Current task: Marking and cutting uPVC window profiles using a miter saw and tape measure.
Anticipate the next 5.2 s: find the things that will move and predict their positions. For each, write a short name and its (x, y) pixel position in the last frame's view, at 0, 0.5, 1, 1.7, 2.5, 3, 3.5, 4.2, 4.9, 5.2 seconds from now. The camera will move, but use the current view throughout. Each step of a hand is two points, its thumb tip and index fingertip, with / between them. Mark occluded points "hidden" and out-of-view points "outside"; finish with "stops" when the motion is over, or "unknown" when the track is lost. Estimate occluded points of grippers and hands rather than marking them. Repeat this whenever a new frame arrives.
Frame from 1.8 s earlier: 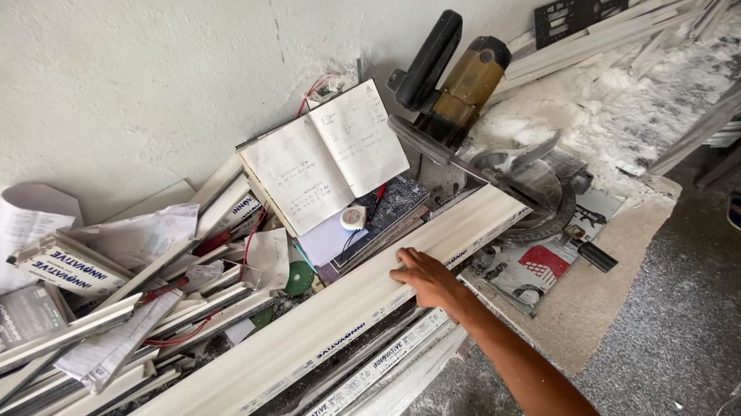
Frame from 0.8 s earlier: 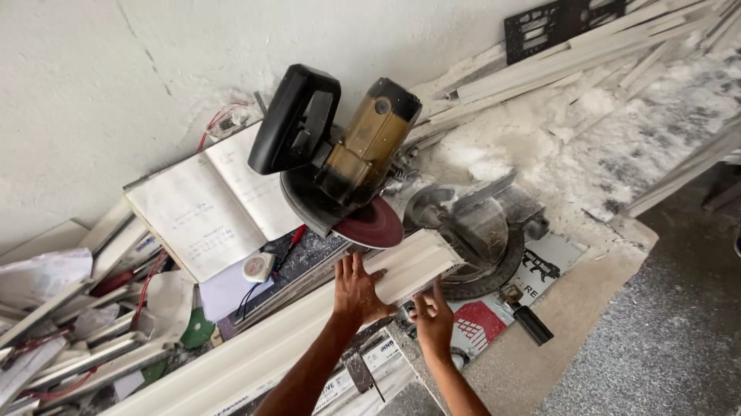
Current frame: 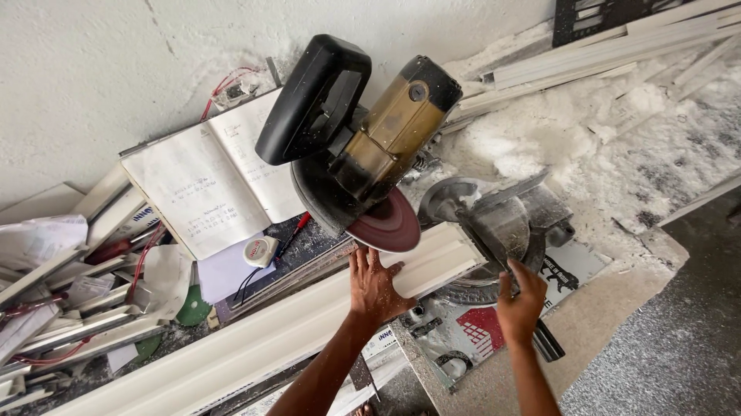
long white uPVC window profile: (255, 341) (247, 343) (234, 348) (227, 352) (218, 355) (217, 367) (219, 357) (243, 340) stops
black and gold miter saw: (370, 154) (370, 154) (370, 154) (370, 154) (370, 154) (388, 167) (406, 180) (475, 159) (472, 169) (472, 179)
left hand: (411, 302)/(397, 267) (414, 303)/(402, 266) (419, 305)/(401, 264) (414, 303)/(401, 264) (424, 295)/(407, 252) (435, 298)/(409, 266) (442, 293)/(417, 258) (444, 291)/(415, 233) stops
right hand: (498, 274)/(505, 263) (494, 272)/(492, 262) (491, 271)/(490, 261) (490, 271)/(489, 261) (521, 227)/(522, 221) unknown

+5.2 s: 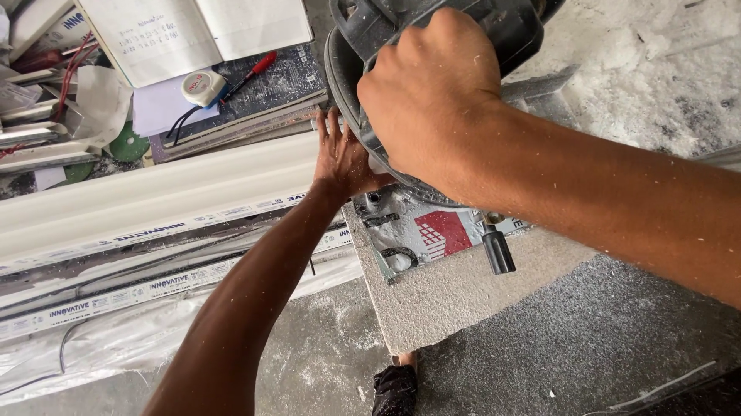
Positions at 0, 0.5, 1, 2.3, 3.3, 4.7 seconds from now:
black and gold miter saw: (457, 46) (456, 59) (457, 68) (462, 79) (417, 117) (433, 142)
left hand: (399, 185)/(384, 113) (397, 182)/(361, 142) (398, 182)/(364, 140) (393, 178)/(364, 143) (392, 179)/(374, 130) (395, 176)/(379, 129)
right hand: (422, 130)/(429, 101) (430, 125)/(443, 114) (447, 134)/(458, 133) (457, 143)/(464, 150) (471, 155)/(474, 151) (476, 204)/(485, 154)

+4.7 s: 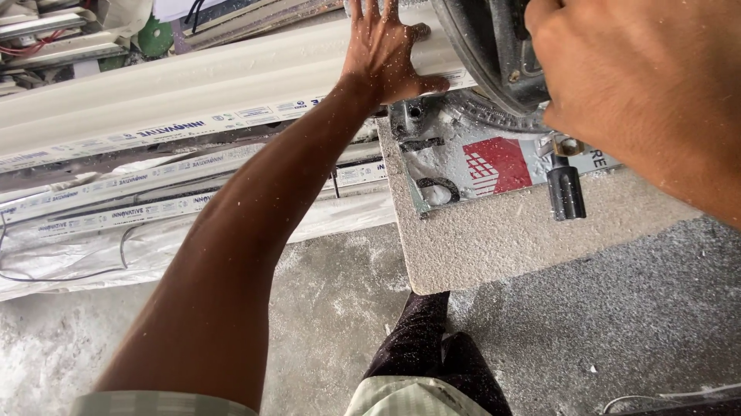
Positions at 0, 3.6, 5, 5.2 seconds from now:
long white uPVC window profile: (203, 94) (192, 83) (186, 69) (184, 69)
black and gold miter saw: (498, 46) outside outside outside
left hand: (445, 89)/(431, 29) (441, 74)/(425, 17) (448, 72)/outside (451, 69)/outside
right hand: (551, 111)/(579, 34) outside outside outside

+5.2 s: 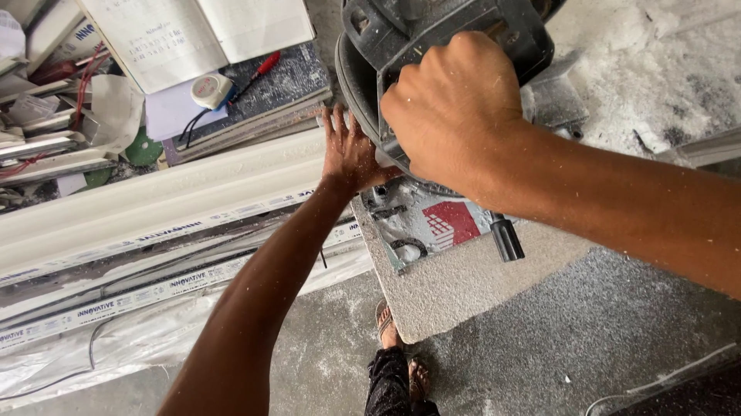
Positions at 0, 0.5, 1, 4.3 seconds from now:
long white uPVC window profile: (179, 198) (180, 188) (172, 194) (89, 278)
black and gold miter saw: (452, 40) (461, 61) (465, 72) hidden
left hand: (408, 175)/(377, 119) (403, 174)/(376, 130) (401, 173)/(379, 129) outside
right hand: (440, 140)/(454, 121) (463, 132)/(474, 127) (475, 161)/(484, 138) (199, 224)/(226, 213)

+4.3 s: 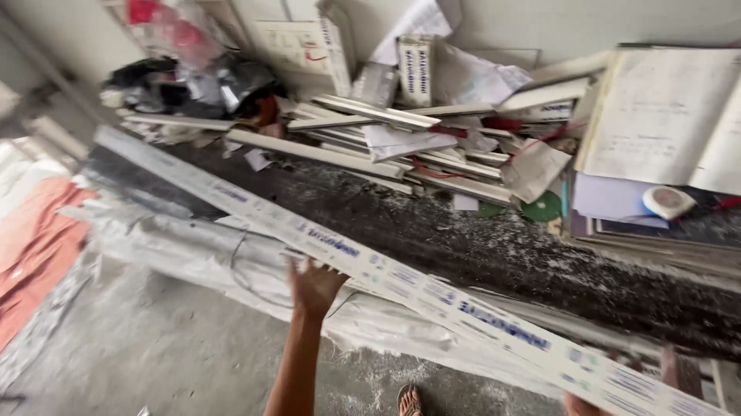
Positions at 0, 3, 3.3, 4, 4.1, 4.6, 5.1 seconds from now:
long white uPVC window profile: (388, 275) (306, 207) stops
white and blue tape measure: (667, 202) hidden (351, 259) (294, 228) stops
left hand: (296, 251)/(330, 236) (199, 241)/(205, 233) (239, 201)/(250, 208) (220, 195)/(230, 198) stops

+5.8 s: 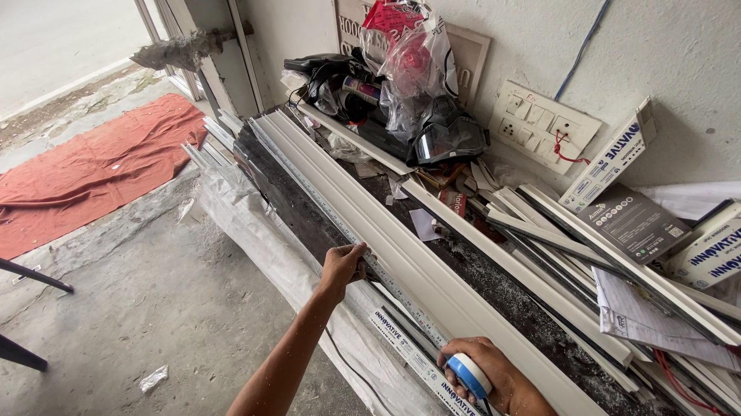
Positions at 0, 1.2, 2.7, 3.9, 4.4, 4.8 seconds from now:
white and blue tape measure: (468, 374) outside outside outside outside outside
left hand: (363, 244)/(370, 251) outside outside outside stops
right hand: (444, 346)/(442, 362) outside outside outside outside outside

